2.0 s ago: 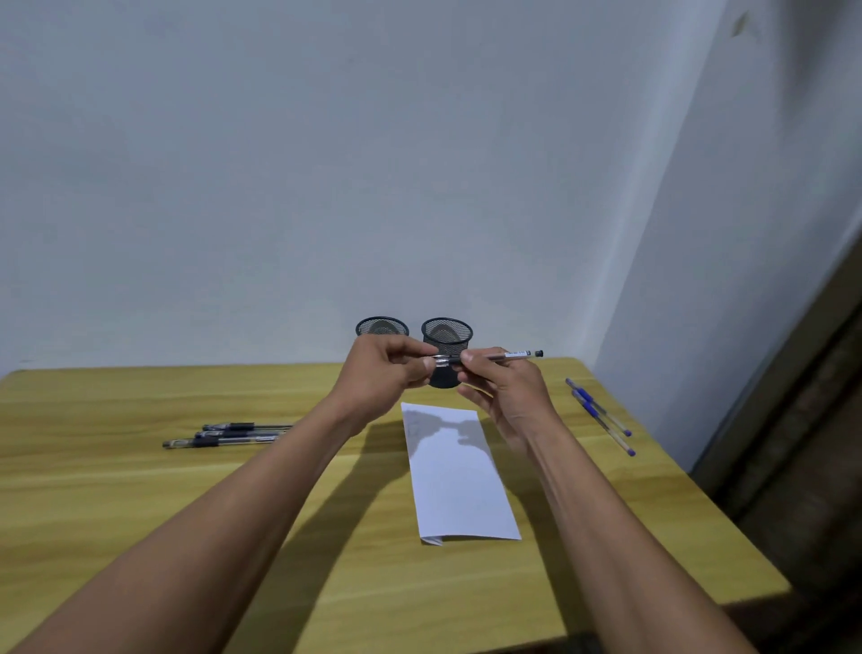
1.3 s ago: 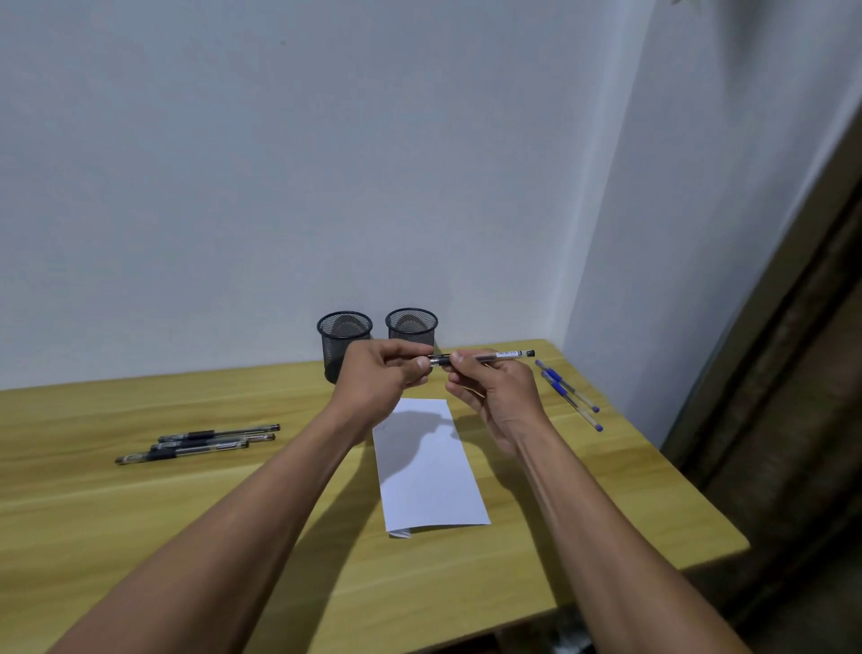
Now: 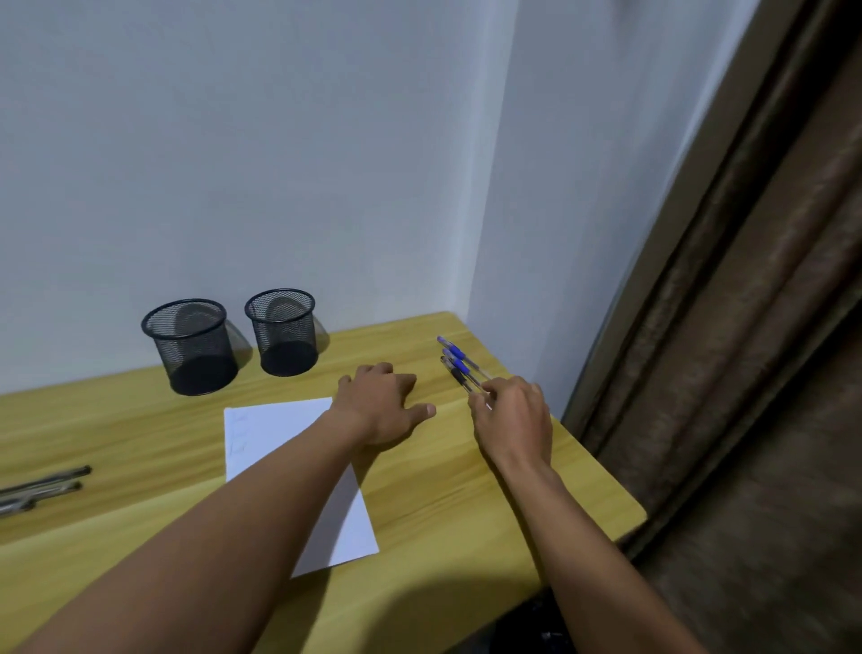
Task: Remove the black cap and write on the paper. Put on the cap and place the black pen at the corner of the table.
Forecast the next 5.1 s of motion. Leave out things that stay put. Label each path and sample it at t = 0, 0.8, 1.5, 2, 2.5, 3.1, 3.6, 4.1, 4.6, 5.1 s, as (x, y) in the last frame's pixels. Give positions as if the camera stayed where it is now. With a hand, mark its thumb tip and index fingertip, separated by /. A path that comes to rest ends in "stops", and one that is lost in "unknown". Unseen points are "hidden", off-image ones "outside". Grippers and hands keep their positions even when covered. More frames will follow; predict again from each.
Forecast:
black gel pen: (13, 508) (13, 508) (78, 486) (145, 385) (323, 326) (346, 400) (342, 399) (338, 405) (341, 406) (345, 404)
black pen cap: hidden hidden outside outside (48, 406) (211, 422) (192, 426) stops
left hand: (435, 405)/(412, 383) (7, 473)/(17, 441) outside outside (39, 412)/(59, 400) (206, 415)/(204, 416) (235, 509)/(207, 493) (237, 509)/(223, 462) stops
right hand: (478, 390)/(484, 383) (108, 459)/(125, 424) outside outside (200, 359)/(196, 369) (257, 427)/(254, 432) (253, 437)/(252, 450) (251, 445)/(259, 461) (259, 452)/(265, 466) (262, 446)/(267, 464)

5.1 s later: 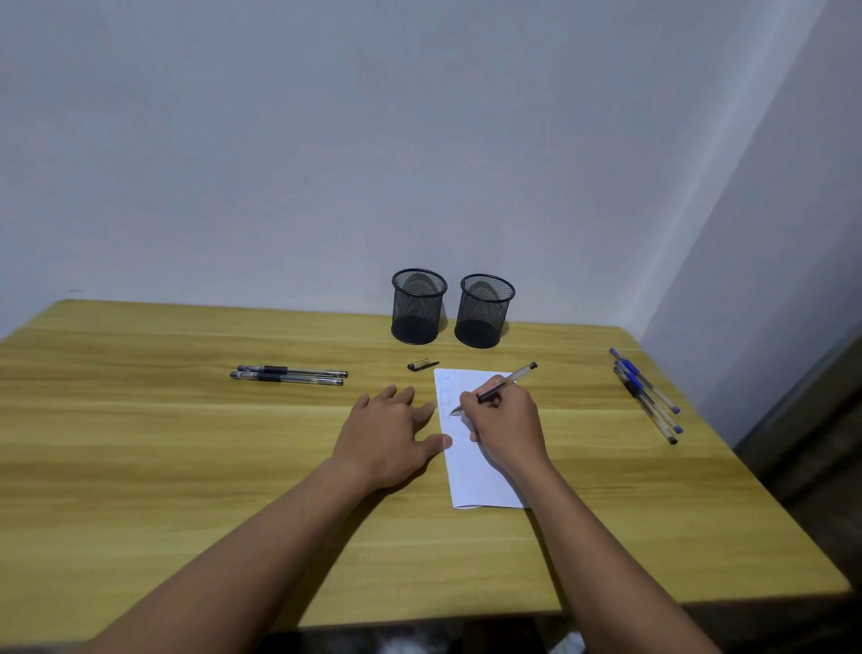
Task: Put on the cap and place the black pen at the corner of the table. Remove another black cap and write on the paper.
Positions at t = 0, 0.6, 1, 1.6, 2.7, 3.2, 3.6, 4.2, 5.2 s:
black gel pen: (494, 388) (512, 358) (517, 361) (528, 340) (641, 394) (640, 406) (638, 408) stops
black gel pen: (287, 378) (287, 378) (287, 378) (287, 378) (287, 378) (287, 378) (287, 378) (297, 380) (367, 345)
black pen cap: (423, 364) (426, 364) (423, 366) (474, 342) hidden hidden hidden hidden hidden
left hand: (449, 433)/(434, 396) (428, 364)/(422, 358) (410, 361)/(412, 364) (465, 343)/(469, 339) (592, 373)/(582, 345) (612, 413)/(585, 386) (558, 379)/(545, 346) (277, 381)/(281, 362) (313, 351)/(322, 347)
right hand: (469, 394)/(471, 409) (486, 359)/(481, 367) (492, 359)/(488, 367) (504, 336)/(504, 336) (663, 411)/(655, 410) (651, 416)/(652, 418) (607, 388)/(612, 371) (345, 385)/(342, 376) (363, 344)/(359, 346)

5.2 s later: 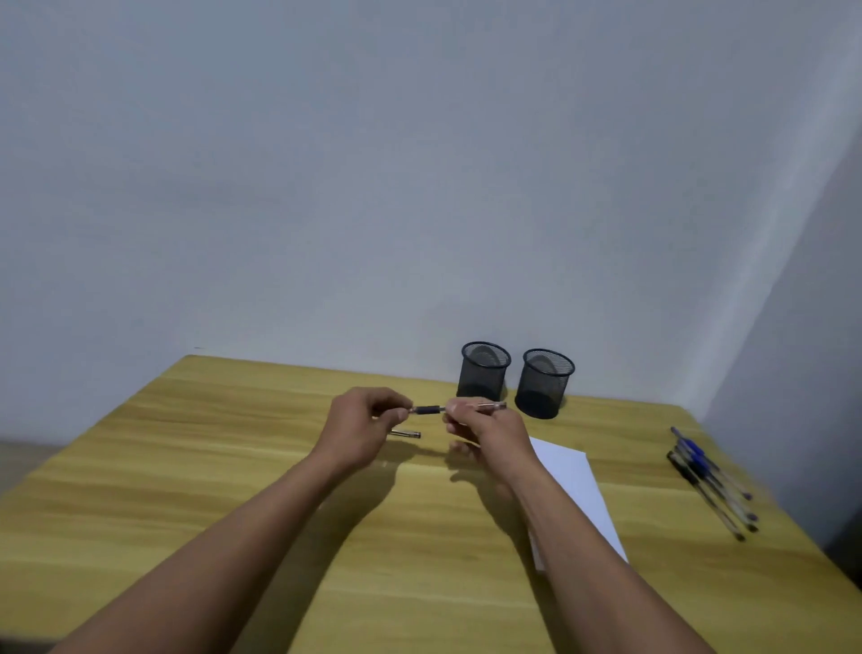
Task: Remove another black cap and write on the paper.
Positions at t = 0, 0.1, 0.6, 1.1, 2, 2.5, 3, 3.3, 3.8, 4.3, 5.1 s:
black gel pen: (447, 409) (473, 402) (526, 402) (543, 409) (545, 446) (553, 442) (565, 472) (556, 476) (561, 478) (565, 478) (583, 434)
black pen cap: (408, 410) (433, 401) (485, 400) (504, 405) (490, 422) stops
left hand: (404, 411)/(412, 408) (429, 404)/(435, 398) (479, 399)/(484, 397) (499, 402)/(504, 402) (480, 420)/(482, 415) (526, 525)/(506, 483) (526, 533)/(504, 471) (526, 534)/(504, 473) (527, 534)/(505, 473) (527, 533)/(504, 473) (481, 420)/(483, 423)
right hand: (449, 407)/(445, 409) (461, 401)/(458, 403) (506, 397)/(506, 402) (528, 401)/(527, 406) (526, 437)/(516, 439) (527, 437)/(524, 442) (535, 472)/(545, 487) (526, 479)/(537, 490) (533, 482)/(541, 493) (538, 487)/(544, 496) (557, 426)/(554, 434)

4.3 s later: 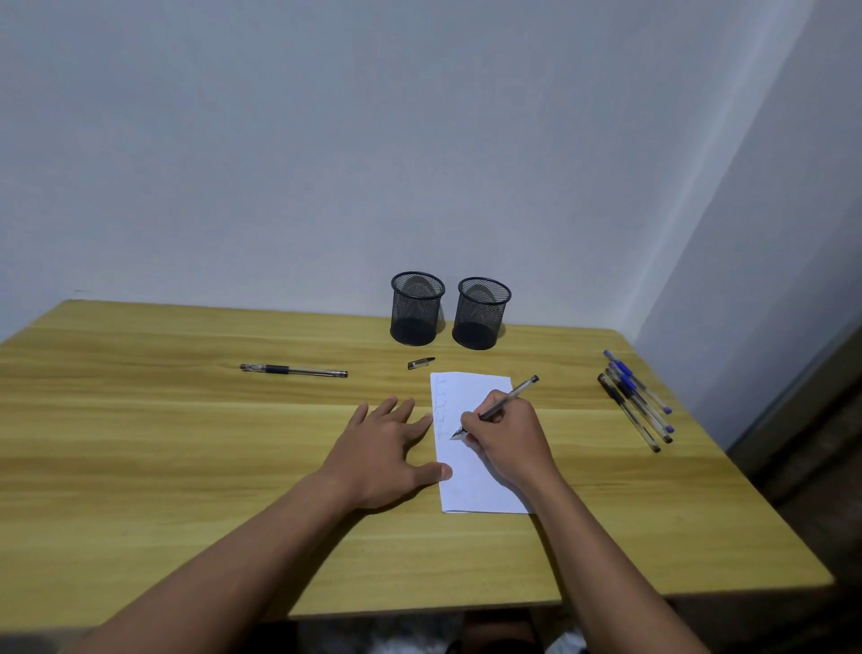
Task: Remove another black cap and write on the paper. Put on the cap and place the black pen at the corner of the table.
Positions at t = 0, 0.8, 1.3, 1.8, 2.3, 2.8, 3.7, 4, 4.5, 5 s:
black gel pen: (496, 407) (514, 361) (513, 326) (525, 316) (546, 347) (621, 395) (619, 409) stops
black gel pen: (294, 369) (294, 369) (294, 369) (294, 369) (294, 369) (294, 369) (294, 369) (294, 369) (294, 376) (367, 331)
black pen cap: (422, 361) (423, 358) (443, 326) (472, 317) hidden hidden hidden hidden hidden hidden
black pen cap: hidden hidden hidden hidden hidden hidden hidden hidden (251, 373) (316, 335)
left hand: (451, 465)/(432, 407) (412, 355)/(415, 358) (437, 331)/(440, 324) (462, 316)/(470, 309) (495, 323)/(508, 320) (567, 386)/(554, 358) (518, 375)/(513, 345) (367, 354)/(367, 332) (244, 373)/(257, 371) (308, 337)/(317, 332)
right hand: (465, 418)/(471, 427) (486, 357)/(482, 364) (481, 322)/(483, 323) (492, 309)/(494, 312) (556, 356)/(555, 354) (639, 410)/(629, 413) (567, 382)/(571, 369) (421, 356)/(426, 340) (329, 378)/(330, 380) (362, 328)/(361, 329)

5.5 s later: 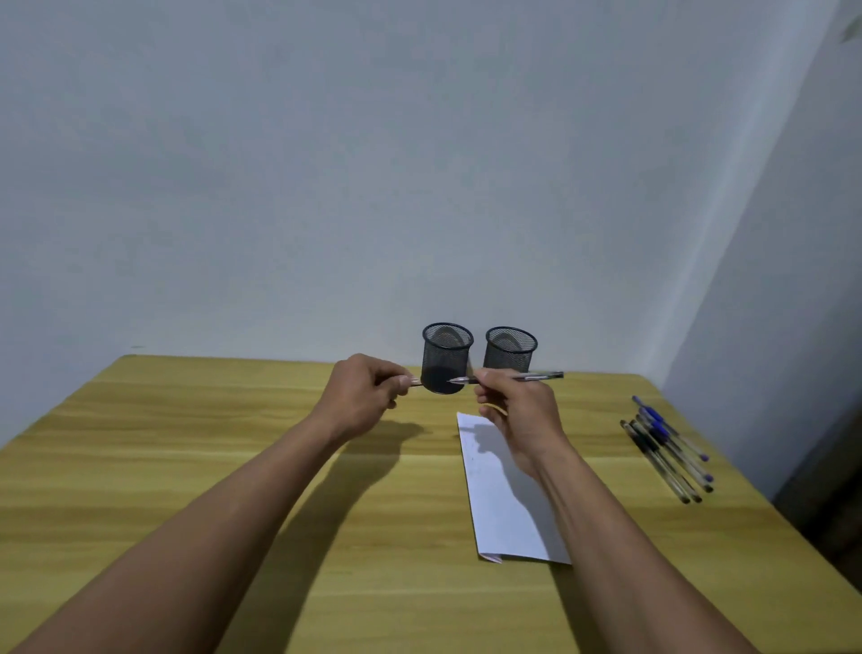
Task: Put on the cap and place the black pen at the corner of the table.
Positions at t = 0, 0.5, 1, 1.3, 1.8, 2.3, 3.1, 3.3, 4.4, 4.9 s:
black gel pen: (506, 378) (496, 435) (498, 432) (504, 432) (512, 462) (517, 461) (516, 443) (528, 418) (531, 375) (538, 389)
black pen cap: (411, 383) (428, 409) (433, 410) (433, 410) (433, 410) (433, 410) (433, 410) (433, 410) (488, 377) hidden
left hand: (407, 380)/(412, 386) (420, 407)/(423, 398) (445, 455)/(438, 438) (472, 510)/(460, 463) (471, 510)/(459, 463) (472, 511)/(458, 463) (445, 471)/(440, 451) (424, 413)/(423, 400) (479, 383)/(484, 371) (501, 382)/(504, 371)
right hand: (475, 376)/(473, 380) (473, 429)/(465, 432) (477, 432)/(469, 433) (479, 436)/(475, 447) (488, 476)/(495, 484) (492, 473)/(500, 485) (491, 447)/(495, 460) (504, 416)/(505, 426) (513, 373)/(515, 373) (553, 397)/(551, 395)

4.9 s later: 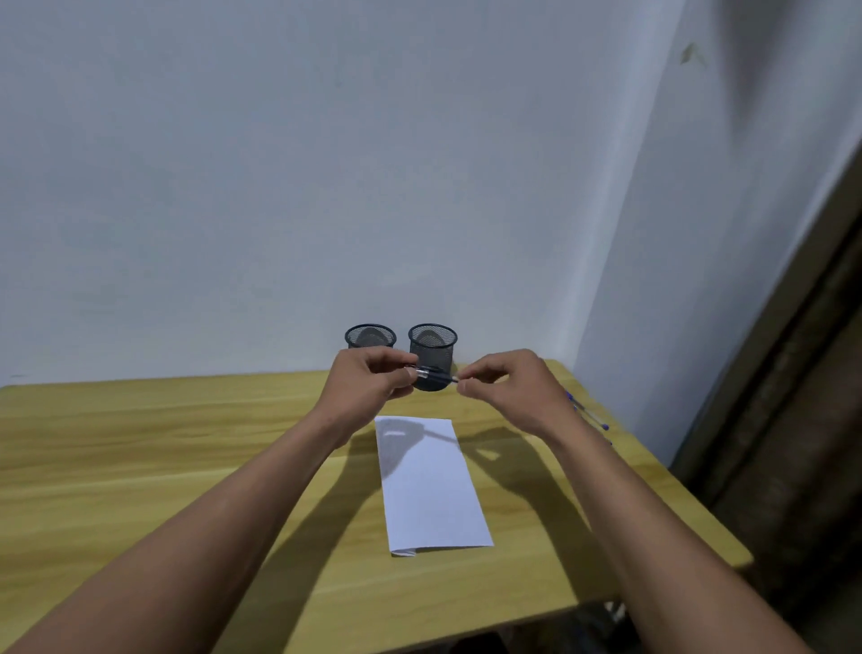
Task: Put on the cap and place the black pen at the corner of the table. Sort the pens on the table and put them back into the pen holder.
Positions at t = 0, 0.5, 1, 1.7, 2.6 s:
black gel pen: (455, 379) (704, 456) (754, 601) outside hidden
left hand: (414, 374)/(416, 364) (632, 426)/(622, 420) (724, 529)/(707, 482) (730, 536)/(712, 486) (724, 532)/(697, 487)
right hand: (461, 384)/(460, 382) (716, 465)/(712, 462) (760, 614)/(759, 610) outside (760, 618)/(763, 607)

